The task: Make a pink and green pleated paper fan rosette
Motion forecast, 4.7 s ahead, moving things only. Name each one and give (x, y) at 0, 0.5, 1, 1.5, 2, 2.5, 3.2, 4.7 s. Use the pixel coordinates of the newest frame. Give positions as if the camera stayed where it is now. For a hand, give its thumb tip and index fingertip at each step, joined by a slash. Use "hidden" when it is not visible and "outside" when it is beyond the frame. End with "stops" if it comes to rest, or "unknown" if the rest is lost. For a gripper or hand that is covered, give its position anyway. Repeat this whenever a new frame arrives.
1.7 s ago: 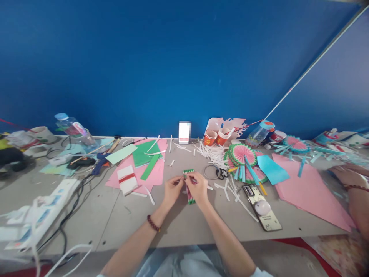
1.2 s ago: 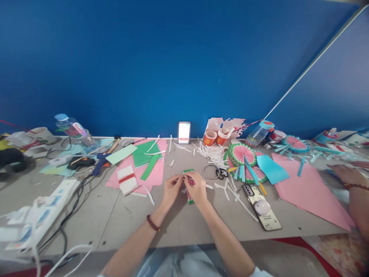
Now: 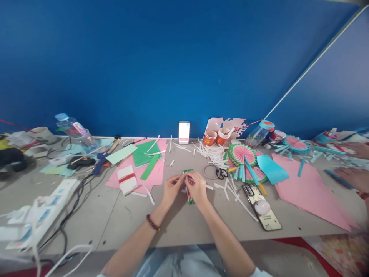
pink pleated paper with green ends: (190, 179) (187, 177) (179, 164) (179, 167) (179, 174) (179, 170) (176, 175) (178, 188)
white tape backing strip: hidden (186, 175) (208, 164) hidden hidden hidden hidden hidden
left hand: (185, 177)/(187, 178) (181, 174)/(183, 176) (162, 166)/(164, 166) (165, 165)/(166, 167) (166, 165)/(167, 167) (158, 163)/(169, 163) (178, 173)/(176, 170) (179, 180)/(183, 177)
right hand: (188, 176)/(184, 177) (192, 174)/(190, 175) (226, 166)/(225, 166) (216, 165)/(219, 160) (188, 177)/(186, 175) (190, 174)/(190, 173) (191, 175)/(190, 172) (187, 183)/(183, 176)

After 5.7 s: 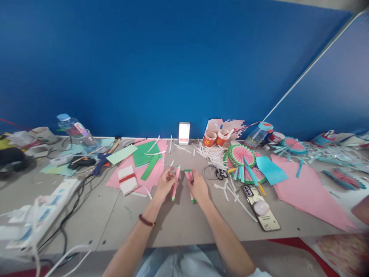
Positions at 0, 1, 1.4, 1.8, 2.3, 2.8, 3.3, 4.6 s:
pink pleated paper with green ends: (176, 184) (170, 184) (171, 184) (174, 190) (175, 202) (177, 203) (181, 198) (183, 197)
pink pleated paper with green ends: (191, 186) (196, 185) (196, 183) (196, 186) (198, 204) (195, 201) (194, 202) (187, 194)
left hand: (176, 178)/(174, 168) (173, 168)/(175, 170) (175, 169)/(176, 168) (177, 172)/(176, 169) (179, 183)/(176, 183) (181, 184)/(178, 184) (182, 186)/(180, 185) (184, 187)/(181, 187)
right hand: (190, 180)/(190, 171) (191, 173)/(191, 168) (193, 172)/(193, 168) (192, 176)/(189, 172) (193, 187)/(190, 184) (191, 186)/(194, 187) (191, 184)/(192, 187) (189, 188)/(186, 185)

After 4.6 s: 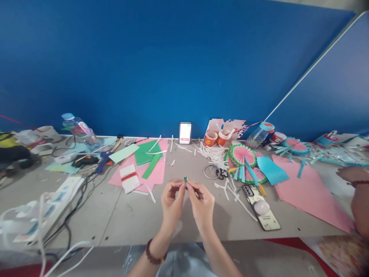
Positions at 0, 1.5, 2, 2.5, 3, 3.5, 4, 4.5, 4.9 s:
pink pleated paper with green ends: (183, 195) (182, 199) stops
pink pleated paper with green ends: (187, 192) (189, 199) (189, 204) (189, 204) (188, 204) (190, 194) (186, 201) stops

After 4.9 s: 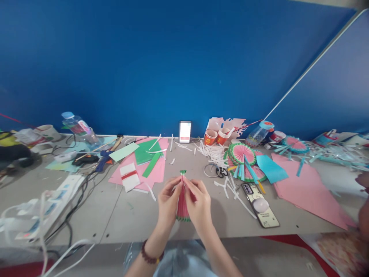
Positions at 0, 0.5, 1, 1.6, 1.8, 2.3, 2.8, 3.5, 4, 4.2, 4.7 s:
pink pleated paper with green ends: (181, 199) (182, 197) (182, 195) (180, 192) (179, 192) (177, 189) (178, 188) (176, 184) stops
pink pleated paper with green ends: (185, 199) (186, 195) (187, 192) (185, 190) (184, 190) (181, 187) (181, 185) (180, 177) stops
left hand: (182, 183)/(182, 179) (183, 183)/(179, 177) (183, 183)/(182, 179) (179, 180)/(177, 177) (179, 179)/(176, 176) (176, 176)/(175, 174) (175, 176)/(175, 174) (176, 179)/(176, 176) (176, 178)/(176, 176) (178, 180)/(177, 176) (182, 181)/(181, 179)
right hand: (190, 189)/(182, 178) (189, 191)/(182, 177) (189, 191)/(183, 177) (190, 194)/(181, 181) (190, 193)/(181, 181) (188, 194)/(179, 182) (188, 194)/(179, 181) (190, 191)/(191, 178) (189, 189)/(188, 183) stops

